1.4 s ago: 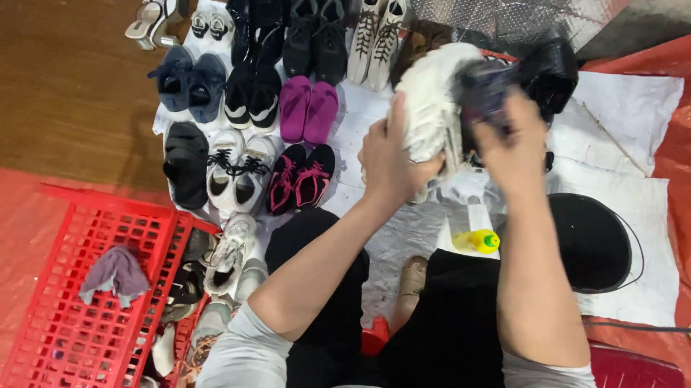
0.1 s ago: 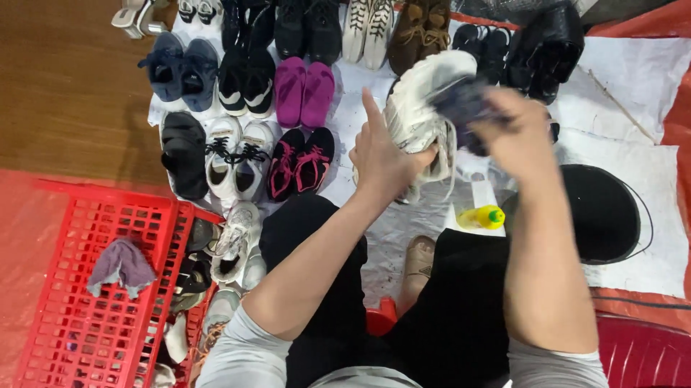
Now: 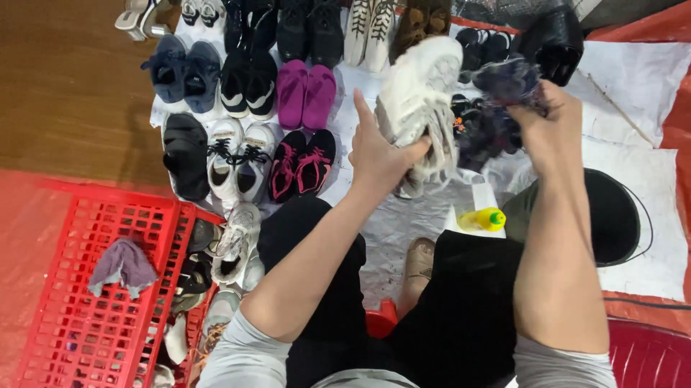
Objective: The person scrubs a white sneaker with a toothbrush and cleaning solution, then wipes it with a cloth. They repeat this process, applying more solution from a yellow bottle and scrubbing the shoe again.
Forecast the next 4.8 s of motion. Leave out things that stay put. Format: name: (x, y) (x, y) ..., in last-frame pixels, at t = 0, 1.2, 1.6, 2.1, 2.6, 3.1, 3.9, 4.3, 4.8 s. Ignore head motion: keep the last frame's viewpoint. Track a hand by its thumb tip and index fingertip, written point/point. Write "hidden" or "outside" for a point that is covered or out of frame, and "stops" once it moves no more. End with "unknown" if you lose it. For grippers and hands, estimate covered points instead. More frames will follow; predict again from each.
white patterned sneaker: (419, 108) (467, 91) (465, 115) (447, 115) (452, 109) (474, 148) (492, 114) (485, 115) (463, 121)
dark crumpled cloth: (500, 102) (428, 214) stops
purple cloth: (123, 267) (123, 267) (123, 267) (131, 249) (244, 103) (488, 51) (458, 102) (464, 59) (454, 46)
left hand: (429, 142)/(352, 88) (462, 186)/(409, 99) (191, 222)/(129, 206) (132, 269)/(129, 269) (241, 103)/(217, 77) (461, 85)/(481, 51) (444, 121)/(459, 100) (462, 96)/(466, 67) (455, 58)/(448, 25)
right hand: (503, 107)/(505, 88) (470, 153)/(469, 133) (468, 153)/(476, 124) (448, 168)/(449, 137) (459, 167)/(464, 134) (479, 178)/(473, 156) (493, 159)/(490, 140) (487, 160)/(482, 130) (467, 158)/(475, 125)

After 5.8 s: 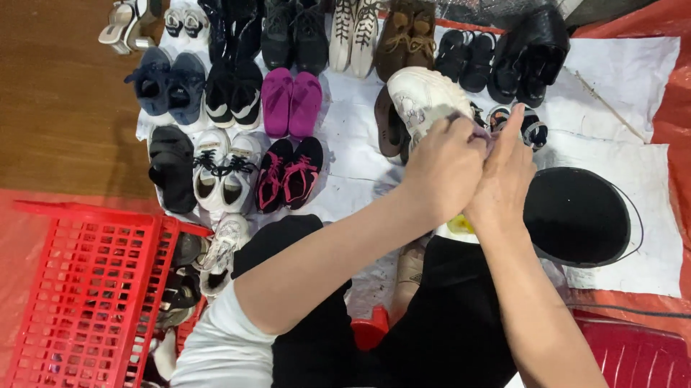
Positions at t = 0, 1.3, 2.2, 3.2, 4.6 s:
white patterned sneaker: (430, 113) (484, 101) (471, 118) (474, 121) (456, 113)
purple cloth: (478, 134) (439, 78) (433, 63) (468, 77) (77, 296)
left hand: (475, 150)/(475, 148) (418, 77)/(425, 35) (424, 100)/(433, 64) (464, 107)/(479, 75) (109, 293)/(85, 295)
right hand: (480, 151)/(524, 109) (478, 148)/(493, 108) (469, 162)/(471, 126) (480, 164)/(498, 131) (467, 154)/(483, 126)

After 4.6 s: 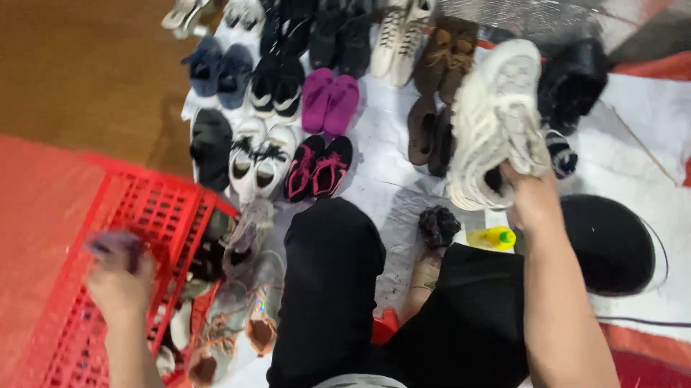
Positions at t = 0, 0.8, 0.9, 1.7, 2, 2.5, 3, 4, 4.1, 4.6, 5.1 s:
white patterned sneaker: (497, 124) (507, 129) (501, 125) (424, 123) (422, 110) (429, 122) (433, 117) (471, 112) (477, 113) (462, 116) (440, 105)
white and purple toothbrush: hidden hidden hidden (469, 273) (467, 277) (463, 275) (452, 283) (556, 260) (568, 250) (614, 192) (511, 99)
left hand: (143, 252)/(122, 251) (507, 122)/(457, 76) (498, 109)/(445, 80) (422, 103)/(415, 93) (425, 110)/(413, 86) (435, 117)/(411, 89) (434, 110)/(419, 96) (483, 109)/(437, 96) (491, 109)/(458, 94) (471, 123)/(425, 78) (446, 120)/(411, 72)
right hand: (504, 164)/(521, 139) (503, 145)/(521, 116) (492, 146)/(517, 116) (451, 278)/(463, 275) (451, 288)/(462, 297) (453, 286)/(456, 295) (458, 292)/(461, 290) (574, 264)/(565, 263) (582, 265)/(571, 257) (636, 194)/(625, 181) (521, 131)/(511, 127)

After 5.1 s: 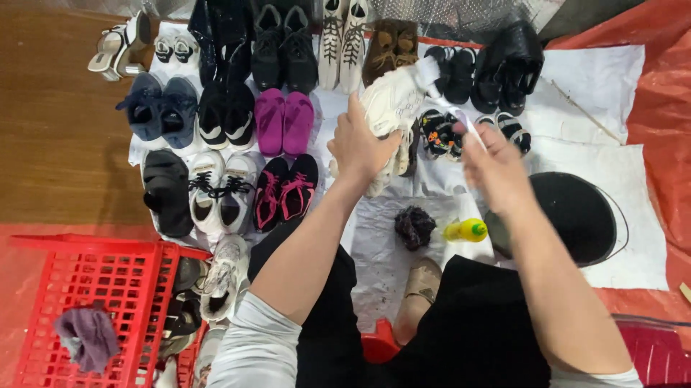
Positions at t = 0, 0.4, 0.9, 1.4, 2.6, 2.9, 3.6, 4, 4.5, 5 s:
white patterned sneaker: (389, 121) (386, 118) (381, 135) (386, 126) (394, 147) (397, 148) (402, 142) (403, 143) (396, 145) (393, 142)
white and purple toothbrush: (453, 108) (450, 101) (413, 110) (429, 108) (443, 107) (440, 111) (449, 111) (445, 113) (418, 132) (422, 140)
left hand: (397, 135)/(353, 93) (388, 140)/(350, 97) (385, 143)/(344, 114) (392, 138)/(343, 104) (402, 146)/(356, 128) (407, 144)/(371, 126) (404, 126)/(413, 116) (414, 138)/(385, 114) (404, 148)/(349, 109) (402, 140)/(345, 112)
right hand: (469, 138)/(459, 134) (457, 136)/(462, 125) (435, 134)/(434, 127) (449, 132)/(447, 124) (461, 130)/(456, 116) (460, 135)/(457, 120) (452, 142)/(453, 129) (452, 144)/(453, 131) (441, 150)/(438, 140) (443, 158)/(437, 145)

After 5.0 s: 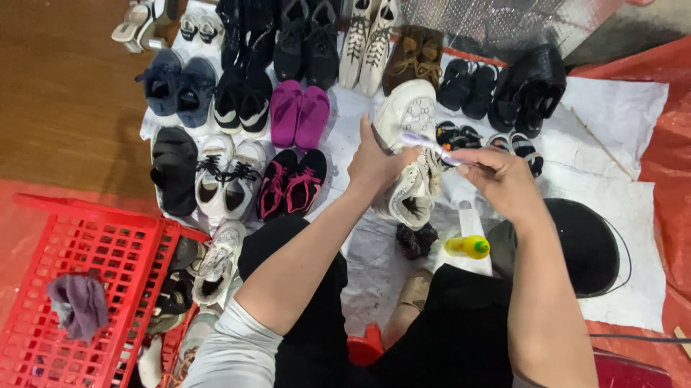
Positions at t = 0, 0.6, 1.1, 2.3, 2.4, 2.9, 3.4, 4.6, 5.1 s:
white patterned sneaker: (408, 149) (405, 139) (422, 158) (399, 124) (397, 122) (420, 117) (461, 117) (412, 123) (414, 119)
white and purple toothbrush: (437, 150) (461, 145) (481, 122) (474, 106) (488, 107) (489, 107) (554, 109) (446, 109) (435, 157)
left hand: (417, 147)/(363, 113) (401, 132)/(395, 117) (419, 149)/(424, 122) (409, 124)/(356, 94) (405, 119)/(350, 97) (433, 130)/(372, 95) (415, 163)/(402, 106) (405, 94)/(400, 107) (391, 105)/(390, 108)
right hand: (457, 170)/(452, 157) (479, 176)/(470, 157) (477, 148)/(478, 135) (475, 143)/(476, 130) (454, 160)/(469, 127) (456, 143)/(463, 131) (502, 137)/(503, 131) (469, 137)/(468, 117) (460, 167)/(453, 160)

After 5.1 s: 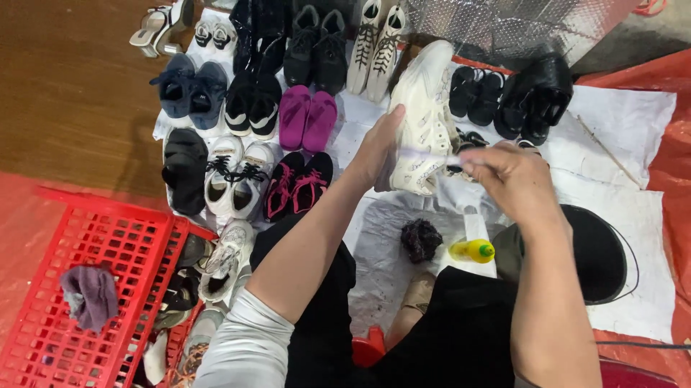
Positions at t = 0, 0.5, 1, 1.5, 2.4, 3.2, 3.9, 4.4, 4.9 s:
white patterned sneaker: (421, 121) (418, 117) (412, 116) (399, 99) (387, 92) (384, 100) (386, 141) (393, 181) (383, 185)
white and purple toothbrush: (441, 158) (473, 120) (457, 106) (486, 124) (464, 161) (503, 173) (468, 315) (466, 290) (461, 292)
left hand: (399, 106)/(398, 111) (415, 80)/(424, 99) (377, 78)/(415, 94) (360, 87)/(390, 81) (359, 82)/(359, 86) (345, 85)/(381, 79) (377, 98)/(401, 117) (390, 138)/(403, 161) (374, 133)/(399, 159)
right hand: (465, 169)/(459, 162) (485, 145)/(483, 137) (469, 144)/(466, 134) (505, 154)/(505, 140) (495, 168)/(488, 172) (508, 185)/(504, 168) (455, 328)/(464, 326) (465, 306)/(467, 299) (451, 293)/(464, 302)

